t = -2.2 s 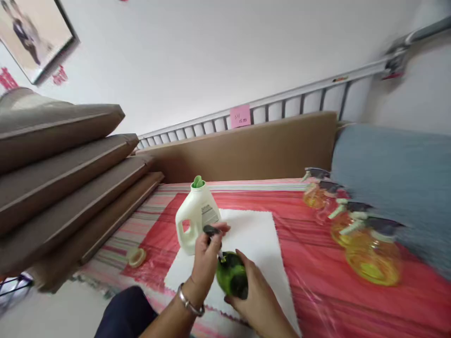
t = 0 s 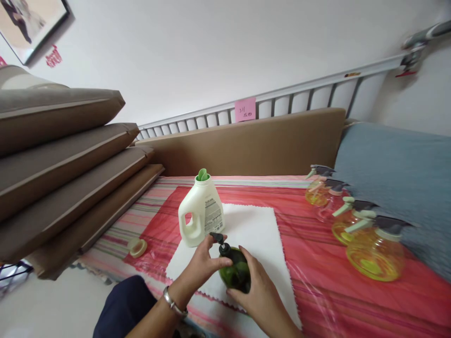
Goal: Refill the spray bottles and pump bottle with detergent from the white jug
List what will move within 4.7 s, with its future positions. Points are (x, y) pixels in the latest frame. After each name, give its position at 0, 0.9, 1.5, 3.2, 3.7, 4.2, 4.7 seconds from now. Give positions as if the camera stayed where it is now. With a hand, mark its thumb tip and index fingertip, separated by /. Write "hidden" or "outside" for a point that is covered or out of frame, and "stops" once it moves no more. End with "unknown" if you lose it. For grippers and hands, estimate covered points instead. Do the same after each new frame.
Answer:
dark green pump bottle: (235, 269) (235, 271) (235, 271) hidden (173, 313) (164, 324) (163, 323)
black pump head: (221, 242) (223, 244) (220, 245) (184, 258) (162, 263) (144, 279) (143, 277)
left hand: (232, 260)/(225, 238) (230, 259)/(230, 240) (233, 258)/(223, 240) (186, 293)/(193, 262) (151, 299)/(171, 265) (130, 308)/(159, 281) (131, 312)/(156, 281)

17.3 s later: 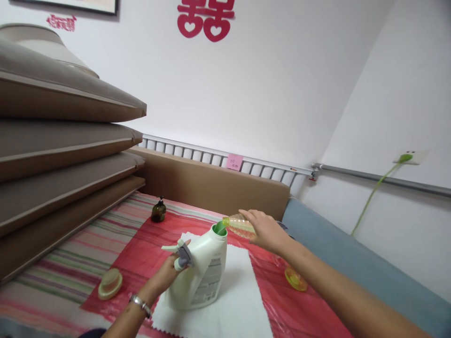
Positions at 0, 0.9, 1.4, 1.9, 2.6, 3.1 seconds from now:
yellow spray bottle: (242, 226) (215, 330) outside outside outside outside
grey trigger spray head: (181, 255) (140, 241) (145, 243) (176, 262) (184, 279) (185, 278)
left hand: (192, 262)/(192, 242) (168, 247)/(165, 234) (161, 239)/(174, 234) (191, 267)/(205, 261) (204, 282)/(216, 288) (207, 281)/(212, 303)
right hand: (254, 236)/(240, 212) outside/(217, 300) outside/(198, 330) outside/(204, 316) outside/(212, 305) (234, 323)/(212, 328)

